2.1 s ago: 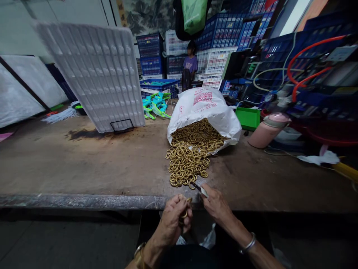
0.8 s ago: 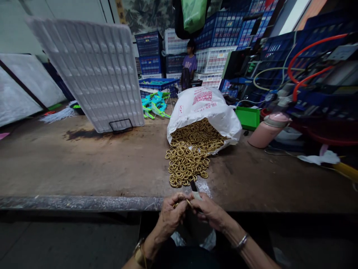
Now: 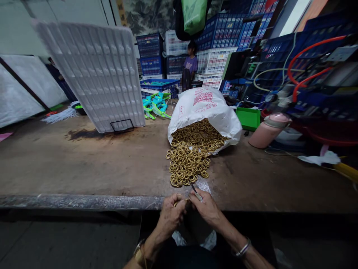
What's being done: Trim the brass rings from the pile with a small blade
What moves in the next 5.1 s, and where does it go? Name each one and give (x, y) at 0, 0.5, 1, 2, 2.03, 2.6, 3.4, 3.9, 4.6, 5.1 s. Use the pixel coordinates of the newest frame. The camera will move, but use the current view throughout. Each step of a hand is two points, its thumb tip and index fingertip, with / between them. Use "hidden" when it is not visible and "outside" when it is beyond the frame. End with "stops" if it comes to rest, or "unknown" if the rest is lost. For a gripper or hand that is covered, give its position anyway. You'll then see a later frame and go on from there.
small blade with white handle: (197, 194) (199, 193) (190, 196) (198, 177) (199, 177) (206, 184) (200, 187) (199, 190) (199, 188) (200, 191)
brass ring: hidden hidden hidden hidden hidden (193, 185) (189, 194) stops
left hand: (187, 200)/(185, 207) (185, 197)/(185, 203) (186, 198)/(186, 205) (180, 194)/(182, 201) (181, 194)/(182, 201) (190, 186)/(189, 185) (188, 196)/(193, 195) (189, 197)/(192, 202) (188, 192)/(187, 200) (187, 192)/(186, 199)
right hand: (190, 194)/(193, 202) (192, 192)/(193, 198) (201, 202)/(193, 196) (198, 179)/(195, 179) (198, 178)/(196, 180) (197, 182)/(197, 189) (191, 192)/(194, 198) (191, 189)/(193, 200) (190, 188)/(191, 195) (193, 189)/(193, 196)

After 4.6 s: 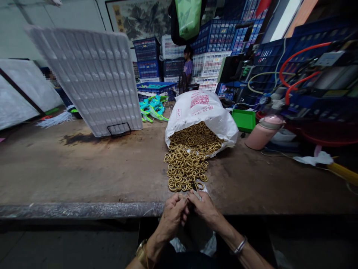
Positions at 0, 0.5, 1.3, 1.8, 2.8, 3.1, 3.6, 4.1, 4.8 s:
small blade with white handle: (197, 192) (199, 195) (197, 186) (175, 189) (197, 193) (195, 194) (193, 193) stops
brass ring: (187, 200) (189, 198) (182, 205) hidden hidden hidden hidden hidden hidden
brass ring: hidden hidden hidden hidden (187, 194) (185, 203) (183, 201) (183, 199) (182, 198)
left hand: (186, 197)/(185, 205) (185, 197)/(185, 205) (181, 202)/(182, 209) (177, 202)/(180, 210) (180, 199)/(179, 201) (183, 203)/(186, 197) (182, 201)/(185, 204) (183, 198)/(183, 202) (182, 197)/(182, 203)
right hand: (188, 192)/(189, 200) (191, 194)/(191, 201) (200, 189)/(195, 189) (183, 193)/(178, 187) (187, 192)/(187, 196) (186, 202)/(187, 205) (184, 197)/(186, 205) (185, 193)/(188, 203) (183, 192)/(186, 203)

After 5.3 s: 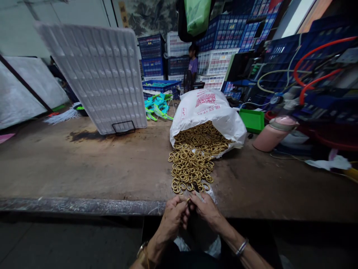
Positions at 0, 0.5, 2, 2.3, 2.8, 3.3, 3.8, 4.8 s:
small blade with white handle: (199, 194) (200, 197) (212, 190) (209, 187) (204, 190) (201, 190) (202, 190) (207, 188)
bunch of brass rings: hidden hidden (167, 262) (168, 254) hidden hidden hidden hidden
left hand: (188, 199)/(190, 205) (186, 200)/(186, 207) (179, 239)/(176, 245) (176, 232)/(177, 239) unknown
right hand: (190, 194)/(191, 203) (193, 196)/(193, 204) (210, 191)/(207, 192) (206, 187)/(205, 189) (203, 192)/(201, 187) (207, 195)/(202, 191) (207, 194)/(203, 191) (199, 185)/(201, 192)

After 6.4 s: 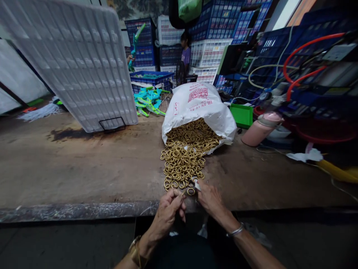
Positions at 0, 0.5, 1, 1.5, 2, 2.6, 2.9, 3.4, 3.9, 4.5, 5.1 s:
small blade with white handle: (196, 183) (191, 188) (193, 192) (192, 190) (188, 194) (201, 183) (201, 178) (195, 186) (190, 187) (189, 190) (199, 181)
brass ring: (182, 195) (173, 197) hidden hidden hidden hidden hidden hidden hidden hidden hidden
brass ring: (191, 191) (190, 192) (183, 192) (181, 192) (181, 194) (179, 194) hidden hidden hidden hidden hidden
brass ring: hidden hidden hidden hidden hidden hidden (196, 180) (185, 188) (181, 189) (180, 189) (174, 192)
left hand: (182, 194)/(183, 199) (172, 191)/(176, 192) (182, 191)/(183, 195) (180, 192)/(182, 201) (178, 190)/(179, 199) (178, 192)/(179, 199) (177, 192)/(179, 194) (181, 188)/(181, 192) (180, 190)/(180, 197) (176, 188)/(177, 196) (171, 190)/(174, 197)
right hand: (203, 190)/(196, 186) (194, 191)/(192, 188) (186, 189)/(188, 193) (184, 189)/(187, 194) (191, 198)/(185, 198) (206, 188)/(201, 184) (201, 179)/(202, 179) (194, 187)/(191, 186) (183, 185)/(186, 193) (186, 189)/(186, 195) (203, 186)/(198, 184)

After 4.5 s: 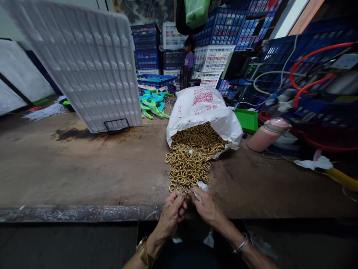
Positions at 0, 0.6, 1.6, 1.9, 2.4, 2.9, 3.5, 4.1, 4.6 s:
small blade with white handle: (196, 195) (205, 186) (200, 192) (197, 192) (199, 191) (189, 200) (201, 188) (198, 186) (194, 192)
brass ring: hidden hidden (191, 193) (188, 193) (189, 197) (183, 199) (183, 199) hidden hidden
left hand: (183, 193)/(184, 201) (178, 195)/(181, 202) (191, 194)/(191, 198) (190, 197)/(192, 201) (186, 196)/(187, 203) (186, 195)/(186, 201) (180, 199)/(182, 206) (179, 200)/(180, 202) (186, 198)/(188, 195)
right hand: (192, 194)/(192, 200) (209, 191)/(204, 189) (193, 191)/(195, 193) (189, 191)/(191, 196) (191, 190)/(192, 196) (196, 204)/(190, 201) (205, 191)/(201, 190) (198, 187)/(197, 190) (185, 198)/(189, 201)

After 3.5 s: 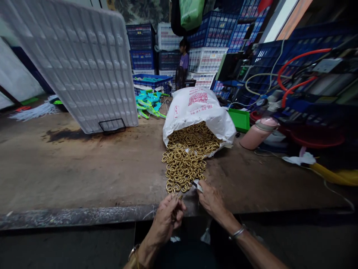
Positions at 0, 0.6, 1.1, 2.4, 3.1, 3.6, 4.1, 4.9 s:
small blade with white handle: (197, 186) (195, 183) (191, 190) (192, 194) (194, 188) (176, 185) (181, 183) (186, 187)
brass ring: hidden hidden (184, 197) (183, 193) (174, 196) hidden hidden hidden
bunch of brass rings: (174, 215) (172, 212) hidden hidden (168, 216) (160, 206) (162, 206) hidden
left hand: (177, 197)/(180, 204) (176, 198)/(177, 200) (183, 196)/(185, 193) (179, 193)/(180, 201) (171, 195)/(173, 203) (163, 191)/(166, 192) (166, 191)/(167, 192) (177, 191)/(180, 198)
right hand: (201, 189)/(198, 188) (195, 185)/(194, 188) (182, 196)/(186, 199) (186, 192)/(186, 199) (198, 194)/(193, 190) (182, 189)/(180, 185) (181, 185)/(180, 185) (178, 186)/(180, 194)

